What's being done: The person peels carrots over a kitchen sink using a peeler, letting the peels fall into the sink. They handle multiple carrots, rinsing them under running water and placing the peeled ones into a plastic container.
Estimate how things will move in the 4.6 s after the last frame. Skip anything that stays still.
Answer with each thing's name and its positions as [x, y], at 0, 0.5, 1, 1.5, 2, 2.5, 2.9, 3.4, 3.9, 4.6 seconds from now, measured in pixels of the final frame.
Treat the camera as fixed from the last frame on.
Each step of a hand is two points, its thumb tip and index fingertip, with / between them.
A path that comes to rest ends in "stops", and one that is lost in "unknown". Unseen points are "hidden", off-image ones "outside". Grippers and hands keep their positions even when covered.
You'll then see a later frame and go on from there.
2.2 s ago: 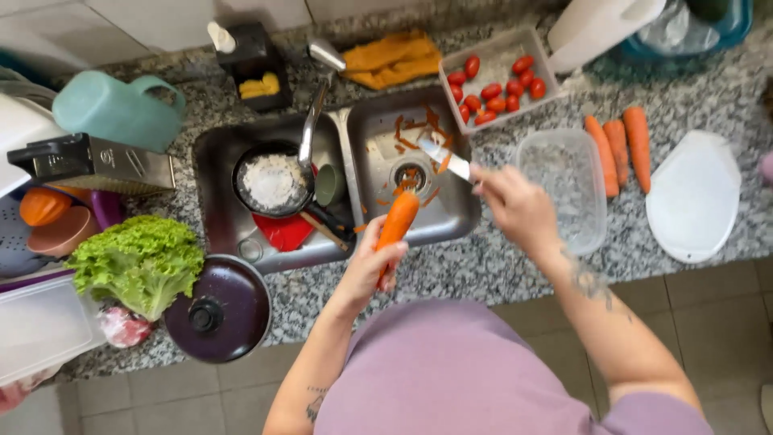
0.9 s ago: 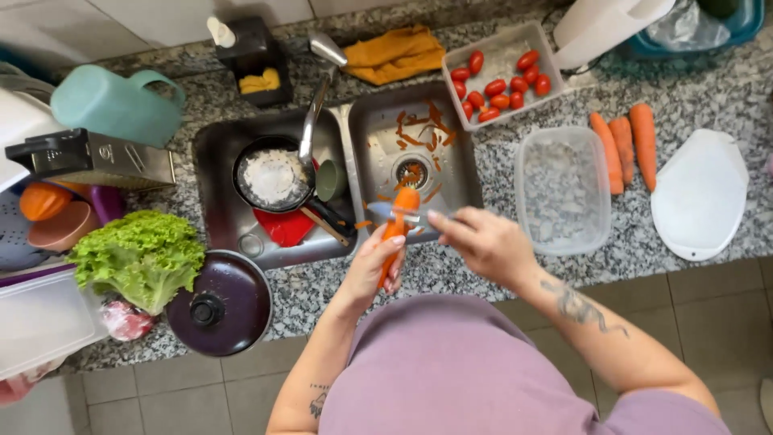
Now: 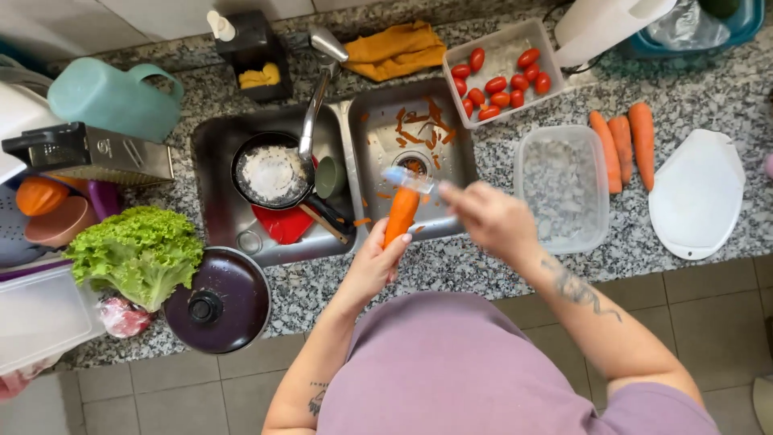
black-handled metal peeler: [430, 187] [451, 167] [448, 171] [427, 201] [452, 166] [434, 190] [421, 208] [461, 172] [440, 219] [430, 195]
orange carrot: [399, 222] [398, 219] [396, 220] [397, 219] [399, 222] [397, 223] [401, 225] [409, 232] [422, 251] [391, 196]
left hand: [407, 236]/[407, 220] [402, 231]/[406, 215] [405, 233]/[401, 220] [401, 230]/[394, 216] [392, 228]/[410, 229] [387, 226]/[410, 224] [394, 225]/[416, 224] [400, 242]/[417, 231] [410, 249]/[424, 261] [387, 190]/[392, 202]
right hand: [457, 207]/[438, 191] [467, 188]/[457, 168] [468, 192]/[459, 174] [455, 222]/[440, 202] [469, 188]/[459, 169] [459, 214]/[447, 192] [449, 230]/[436, 210] [467, 190]/[463, 166] [438, 273]/[446, 232] [430, 159]/[417, 197]

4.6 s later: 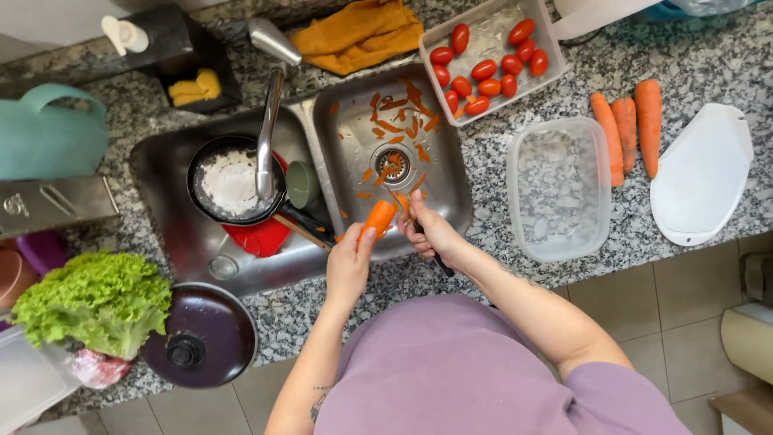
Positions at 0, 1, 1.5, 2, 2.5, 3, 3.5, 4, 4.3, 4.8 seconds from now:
black-handled metal peeler: [418, 228] [505, 232] [614, 213] [645, 170] [545, 250] [424, 291] [383, 314] [429, 188] [377, 317] [430, 193]
orange carrot: [374, 226] [480, 227] [500, 225] stops
orange carrot: [609, 139] [609, 139] [609, 139] [621, 136] [474, 188] [340, 239] [362, 267] [348, 282] [360, 255] [359, 275]
left hand: [369, 227]/[375, 233] [388, 273]/[383, 239] [355, 244]/[343, 235] [411, 213]/[404, 197] [468, 267]/[474, 227] [388, 301]/[357, 271] [389, 332]/[364, 302] [374, 340]/[368, 308] [380, 306]/[365, 273] [381, 336]/[362, 290]
right hand: [415, 188]/[404, 230] [480, 243]/[499, 223] [607, 221]/[612, 216] [620, 174]/[635, 179] [507, 252]/[514, 234] [444, 308]/[430, 282] [420, 329]/[398, 311] [455, 212]/[442, 192] [419, 329]/[396, 310] [459, 217]/[447, 197]

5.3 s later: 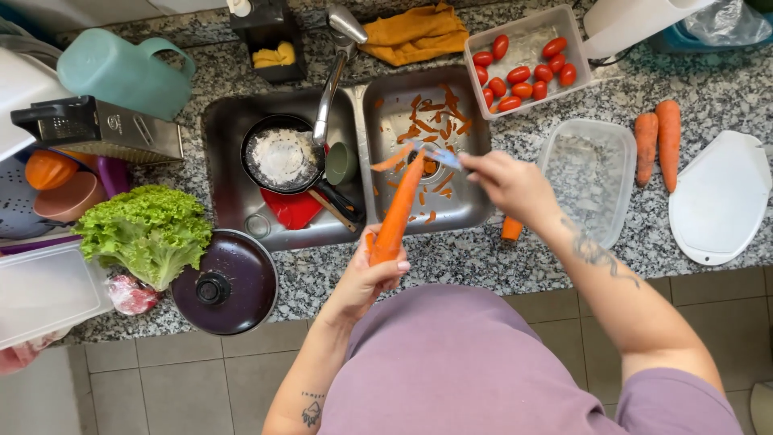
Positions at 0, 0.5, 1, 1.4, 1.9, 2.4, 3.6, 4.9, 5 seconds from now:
black-handled metal peeler: [451, 160] [410, 236] [456, 155] [425, 197] [439, 181] [455, 146] [431, 205] [464, 149] [461, 150]
orange carrot: [399, 211] [392, 200] [386, 205] [393, 202] [395, 201] [397, 204] [394, 194] [398, 206] [392, 200]
left hand: [410, 266]/[393, 232] [403, 245]/[394, 214] [398, 247]/[391, 213] [401, 250]/[390, 210] [402, 245]/[398, 215] [403, 254]/[397, 220] [406, 244]/[397, 209] [402, 253]/[393, 228] [398, 245]/[389, 224]
right hand: [472, 176]/[462, 161] [443, 251]/[425, 229] [480, 181]/[472, 163] [451, 212]/[440, 192] [468, 204]/[451, 184] [475, 167]/[466, 148] [459, 222]/[444, 206] [486, 170]/[478, 150] [481, 172]/[475, 156]

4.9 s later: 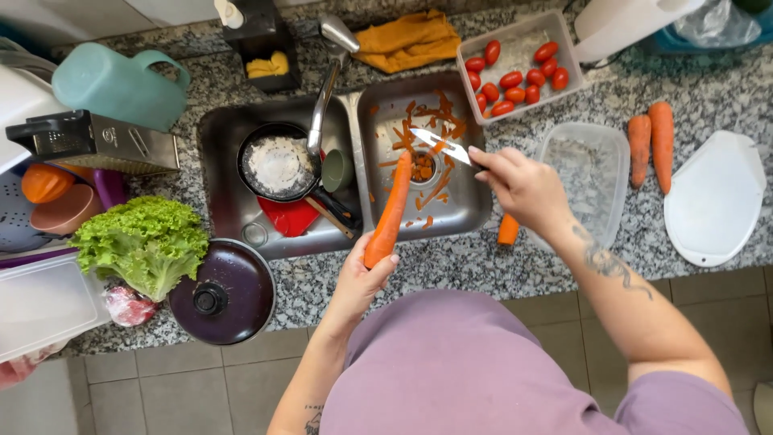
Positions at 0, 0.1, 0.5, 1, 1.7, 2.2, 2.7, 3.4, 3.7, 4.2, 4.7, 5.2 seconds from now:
black-handled metal peeler: [458, 153] [455, 155] [417, 222] [472, 130] [456, 147] [414, 208] [452, 165] [444, 176] [431, 197] [447, 172] [469, 155] [435, 180]
orange carrot: [393, 211] [387, 205] [388, 201] [396, 208] [395, 208] [392, 201] [421, 216] [401, 211] [398, 215] [403, 209] [398, 218] [390, 227]
left hand: [397, 258]/[389, 233] [394, 250]/[384, 229] [398, 244]/[386, 223] [400, 256]/[396, 230] [393, 253]/[392, 214] [395, 248]/[385, 206] [403, 259]/[408, 227] [408, 228]/[399, 203] [406, 230]/[394, 205] [410, 226]/[399, 206] [402, 224]/[407, 212] [389, 215]/[409, 212]
right hand: [480, 174]/[472, 155] [475, 177]/[469, 160] [446, 238]/[431, 219] [491, 152]/[483, 132] [475, 168]/[466, 149] [445, 225]/[432, 206] [466, 177]/[449, 174] [475, 197]/[456, 181] [456, 215]/[453, 206] [471, 195]/[454, 175] [488, 175]/[475, 156] [462, 208]/[450, 187]

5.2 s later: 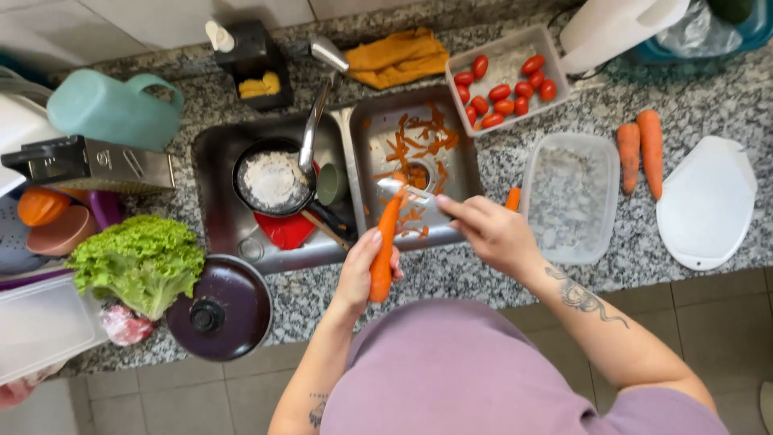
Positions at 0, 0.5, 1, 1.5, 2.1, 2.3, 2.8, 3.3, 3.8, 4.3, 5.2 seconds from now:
black-handled metal peeler: [425, 197] [443, 171] [447, 184] [419, 209] [432, 216] [446, 185] [423, 215] [455, 166] [420, 220] [458, 160] [422, 213]
orange carrot: [383, 245] [386, 245] [391, 256] [401, 259] [376, 211] [401, 220] [388, 223] stops
left hand: [381, 234]/[401, 229] [383, 236]/[393, 226] [384, 238]/[413, 242] [398, 242]/[412, 236] [371, 217]/[361, 209] [385, 242]/[388, 217] [399, 229]/[385, 211] [391, 234]/[381, 217] [392, 232]/[389, 220] [403, 243]/[384, 221] [394, 236]/[383, 225]
right hand: [453, 223]/[440, 203] [461, 193]/[453, 177] [457, 202]/[455, 180] [405, 213]/[409, 234] [415, 205]/[405, 201] [425, 204]/[424, 187] [438, 233]/[426, 204] [468, 190]/[468, 165] [440, 234]/[438, 219] [469, 182]/[472, 169] [442, 227]/[442, 217]

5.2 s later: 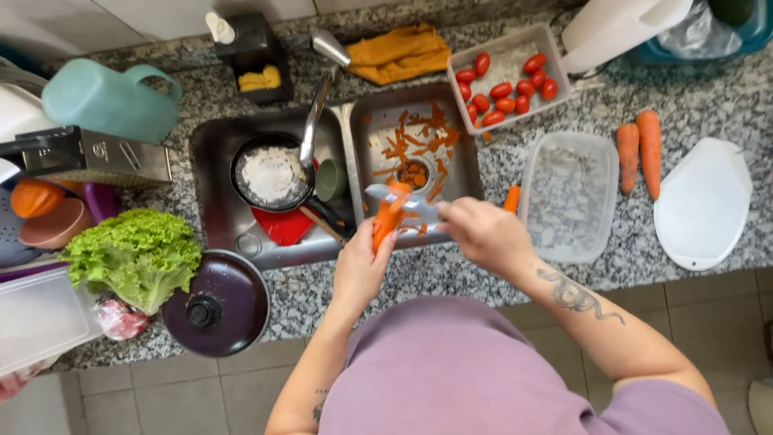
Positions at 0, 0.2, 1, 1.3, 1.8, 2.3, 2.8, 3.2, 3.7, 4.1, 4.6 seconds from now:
black-handled metal peeler: [423, 210] [451, 167] [447, 176] [456, 166] [440, 192] [427, 198] [460, 159] [441, 186] [441, 184] [454, 171] [447, 178]
left hand: [395, 232]/[383, 221] [398, 234]/[384, 225] [398, 238]/[385, 221] [397, 237]/[389, 225] [396, 234]/[383, 223] [392, 232]/[398, 230] [402, 243]/[391, 225] [394, 236]/[392, 234] [390, 235]/[394, 231] [383, 229]/[393, 222] [402, 250]/[388, 220]
right hand: [442, 225]/[443, 214] [461, 187]/[464, 178] [461, 196]/[463, 186] [470, 186]/[472, 171] [456, 212]/[460, 202] [449, 215]/[443, 204] [473, 180]/[478, 168] [458, 204]/[458, 196] [457, 202]/[459, 189] [467, 189]/[468, 179] [461, 200]/[463, 187]

